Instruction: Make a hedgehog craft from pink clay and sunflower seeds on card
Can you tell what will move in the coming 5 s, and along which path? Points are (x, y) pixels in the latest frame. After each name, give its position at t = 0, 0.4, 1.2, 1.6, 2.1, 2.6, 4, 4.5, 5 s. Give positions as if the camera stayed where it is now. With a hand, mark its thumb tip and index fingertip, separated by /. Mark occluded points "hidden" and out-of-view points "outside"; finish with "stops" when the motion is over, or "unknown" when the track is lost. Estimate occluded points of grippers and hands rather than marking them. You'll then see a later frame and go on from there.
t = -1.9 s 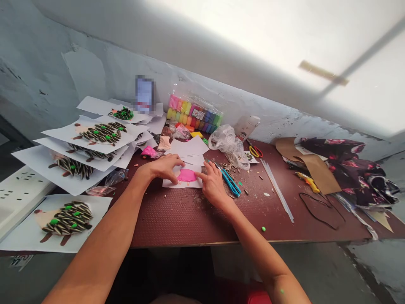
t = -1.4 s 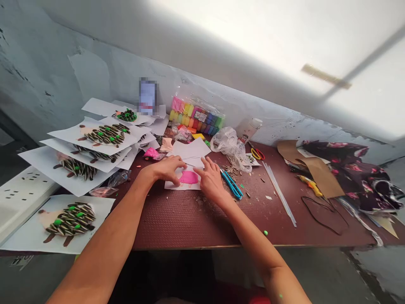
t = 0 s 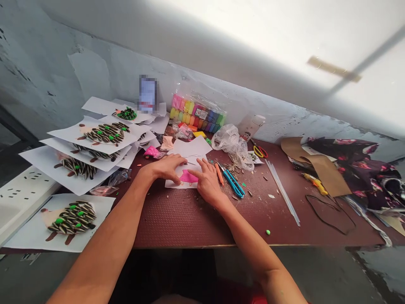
lump of pink clay in plastic wrapper: (152, 152) (152, 152) (152, 152) (152, 152) (152, 152) hidden (194, 166) stops
left hand: (178, 182)/(187, 165) (177, 182)/(187, 165) (175, 181)/(187, 166) (175, 180)/(187, 165) (171, 155)/(178, 150) (162, 153)/(168, 145) (198, 169)/(194, 172) (197, 169)/(197, 169) (199, 169)/(198, 166)
right hand: (197, 177)/(187, 172) (196, 180)/(185, 178) (190, 184)/(178, 180) (192, 183)/(179, 180) (193, 181)/(182, 179) (194, 181)/(185, 179) (197, 168)/(197, 170) (197, 169)/(194, 166) (198, 168)/(194, 167)

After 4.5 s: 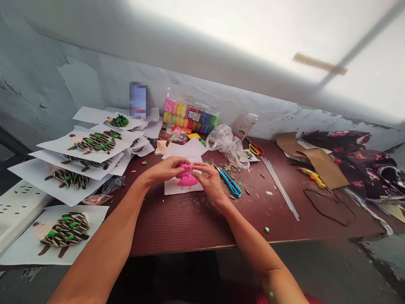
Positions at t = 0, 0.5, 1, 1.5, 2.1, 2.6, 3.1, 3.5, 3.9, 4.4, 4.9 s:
lump of pink clay in plastic wrapper: (186, 167) (186, 166) (164, 154) (160, 154) (154, 155) stops
left hand: (191, 171)/(192, 170) (193, 170)/(192, 168) (171, 155)/(171, 155) (161, 151)/(164, 146) (165, 167)/(170, 169) (166, 166)/(170, 169) (166, 179)/(170, 171) (165, 181)/(170, 171) stops
right hand: (192, 170)/(189, 168) (192, 170)/(189, 168) (185, 178)/(182, 179) (184, 181)/(182, 182) (178, 181)/(177, 182) (187, 184)/(178, 182) (186, 185)/(179, 187) (191, 181)/(180, 181) (185, 188)/(177, 188) (189, 188)/(177, 186) (192, 184)/(181, 185)

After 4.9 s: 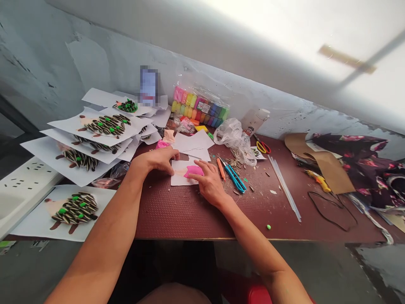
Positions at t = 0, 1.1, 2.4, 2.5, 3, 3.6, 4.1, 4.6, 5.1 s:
lump of pink clay in plastic wrapper: (163, 144) (163, 144) (192, 164) (193, 165) (195, 165) (193, 166) (194, 164) (193, 162) (195, 161)
left hand: (171, 172)/(177, 162) (172, 170)/(177, 162) (201, 166)/(195, 167) (201, 167)/(194, 168) (200, 172)/(195, 170) (203, 167)/(197, 166) (205, 166)/(197, 167) (200, 171)/(200, 164) (203, 167)/(199, 165)
right hand: (197, 177)/(186, 176) (200, 175)/(187, 173) (203, 166)/(198, 164) (203, 166)/(196, 165) (200, 166)/(196, 166) (196, 170)/(193, 168) (196, 168)/(194, 169) (198, 168)/(195, 165) (198, 166)/(198, 170)

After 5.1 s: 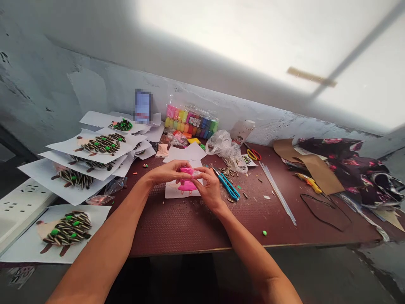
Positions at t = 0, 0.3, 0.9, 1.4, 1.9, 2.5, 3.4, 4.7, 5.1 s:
lump of pink clay in plastic wrapper: (187, 171) (181, 166) hidden hidden (155, 158) stops
left hand: (195, 177)/(191, 176) (187, 172)/(185, 169) (161, 157)/(162, 154) (171, 172)/(173, 173) stops
right hand: (191, 176)/(191, 181) (189, 177)/(190, 180) (189, 188)/(182, 185) (185, 189)/(180, 187) (189, 186)/(181, 184) (189, 188)/(182, 186) (192, 187)/(183, 185) stops

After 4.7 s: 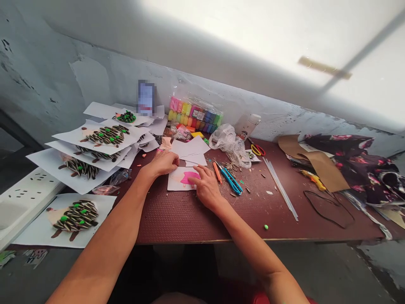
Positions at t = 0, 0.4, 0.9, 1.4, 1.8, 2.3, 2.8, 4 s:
right hand: (196, 181)/(188, 181) (196, 181)/(188, 180) (199, 179)/(189, 175) (199, 177)/(188, 172) (194, 173)/(184, 171) stops

